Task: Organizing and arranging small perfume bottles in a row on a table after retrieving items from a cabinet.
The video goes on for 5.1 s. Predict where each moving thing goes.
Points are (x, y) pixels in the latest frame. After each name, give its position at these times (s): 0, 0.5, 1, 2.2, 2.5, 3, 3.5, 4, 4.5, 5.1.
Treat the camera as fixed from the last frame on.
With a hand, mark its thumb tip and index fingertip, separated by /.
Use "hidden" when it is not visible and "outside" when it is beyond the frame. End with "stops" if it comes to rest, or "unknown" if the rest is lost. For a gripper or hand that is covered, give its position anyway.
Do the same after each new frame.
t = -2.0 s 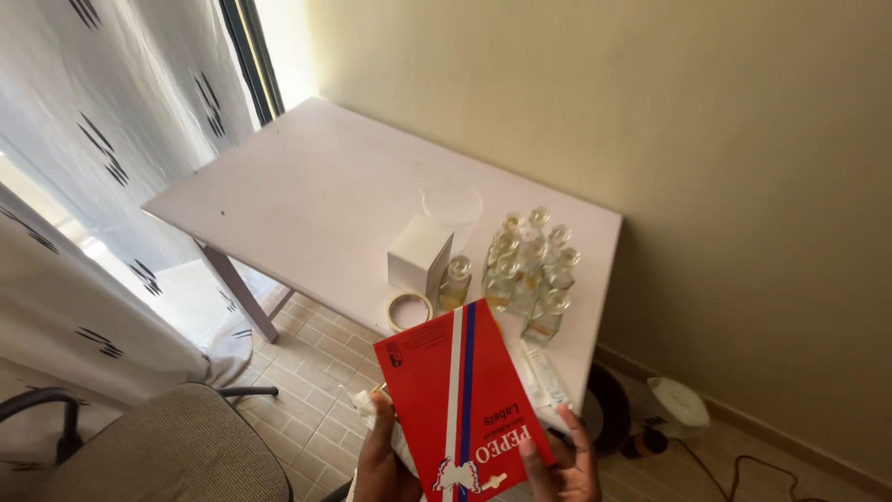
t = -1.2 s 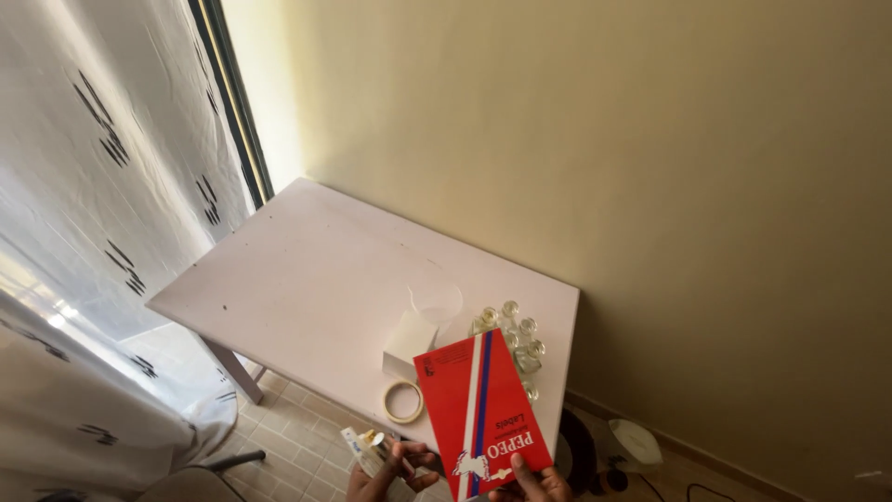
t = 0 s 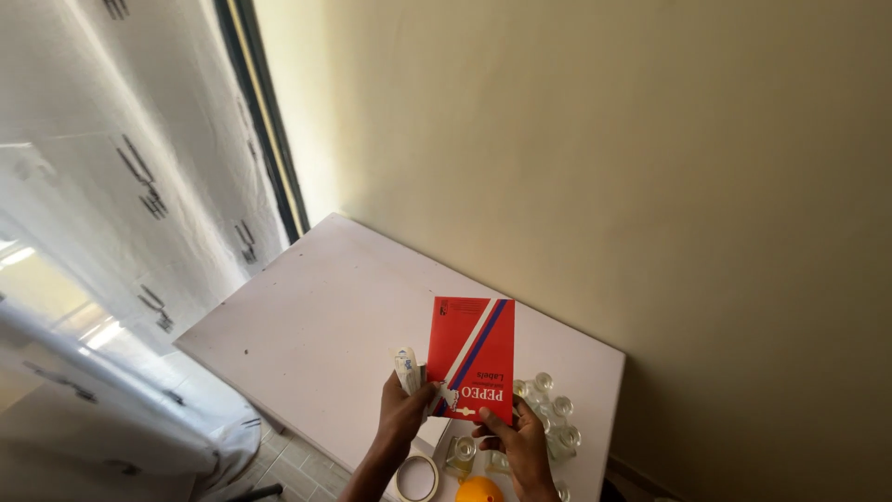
red PEPEO label pack: (470, 358) (432, 331) (395, 285) (391, 284) (390, 269) stops
white sealed syringe packet: (408, 374) (369, 352) (347, 305) (368, 294) (360, 286) (361, 276) (353, 297) (358, 292) (383, 276) (353, 295)
small pink perfume vial: hidden hidden hidden hidden hidden (377, 265) (429, 276) stops
small yellow perfume vial: hidden hidden hidden hidden hidden (364, 268) (376, 273) (387, 278) (399, 283) (430, 299)
left hand: (436, 380)/(431, 372) (399, 353)/(386, 350) (373, 301)/(361, 304) (380, 302)/(370, 303) (373, 274)/(372, 287) (371, 262)/(380, 267) (362, 300)/(356, 307) (366, 296)/(358, 304) (400, 280)/(390, 291) (362, 301)/(354, 302)
right hand: (482, 408)/(488, 398) (455, 348)/(457, 334) (423, 289)/(427, 277) (413, 288)/(413, 289) (394, 277)/(395, 277) (376, 282)/(374, 264) (424, 282)/(428, 276) (421, 282)/(436, 264) (395, 287)/(398, 287) (425, 300)/(427, 299)

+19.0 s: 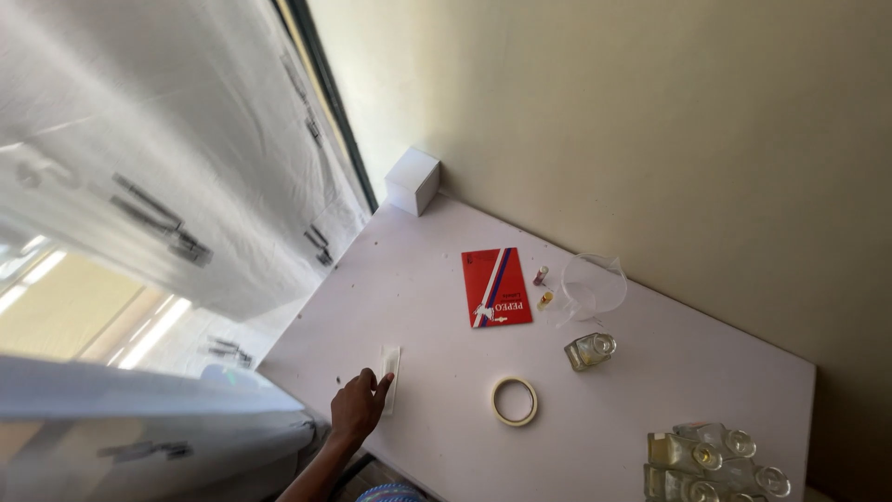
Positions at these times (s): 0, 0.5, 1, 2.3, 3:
bunch of clear syringe packets: hidden hidden outside outside (422, 393)
left hand: (389, 377)/(372, 395) outside outside outside (432, 407)/(420, 406)

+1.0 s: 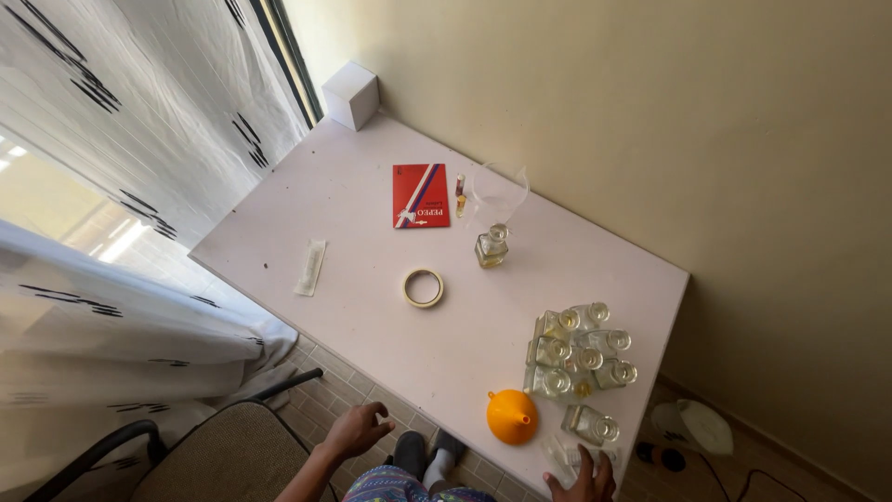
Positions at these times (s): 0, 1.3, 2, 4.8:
bunch of clear syringe packets: (571, 457) (568, 433) (333, 259) (388, 101)
left hand: (395, 424)/(385, 419) (548, 459)/(542, 449) (348, 281)/(338, 281) (410, 180)/(416, 165)

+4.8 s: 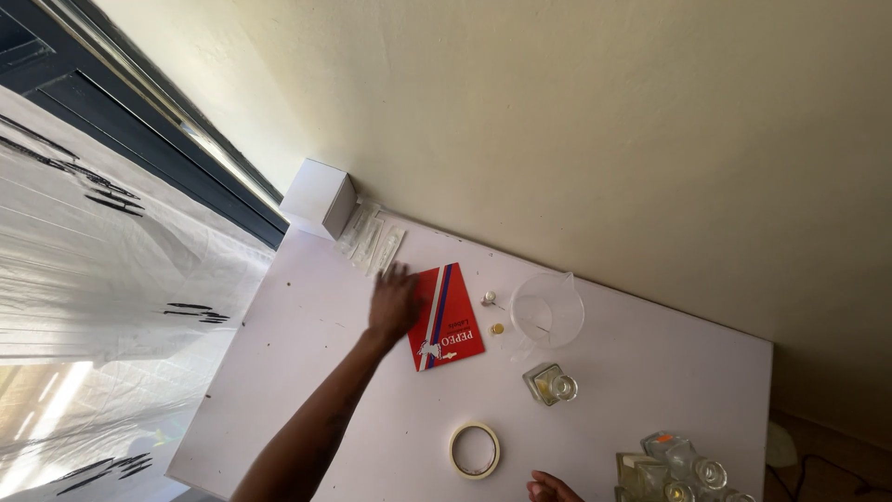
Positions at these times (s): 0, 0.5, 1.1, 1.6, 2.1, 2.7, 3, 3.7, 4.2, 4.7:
red PEPEO label pack: (445, 317) (420, 281) (418, 263) stops
small pink perfume vial: (488, 300) (488, 300) (488, 300) (488, 300) (488, 300) (488, 300) (488, 300) (468, 300) (462, 300) (461, 293)
roll of masking tape: (475, 450) (475, 450) (475, 450) (474, 452) (412, 253) (406, 234) stops
left hand: (419, 306)/(422, 283) (399, 325)/(431, 305) (405, 285)/(395, 256) (466, 454)/(461, 416) (400, 264)/(390, 256) (492, 362)/(471, 313) (505, 346)/(488, 286) (474, 304)/(474, 295) (456, 308)/(464, 298) (456, 297)/(463, 289)

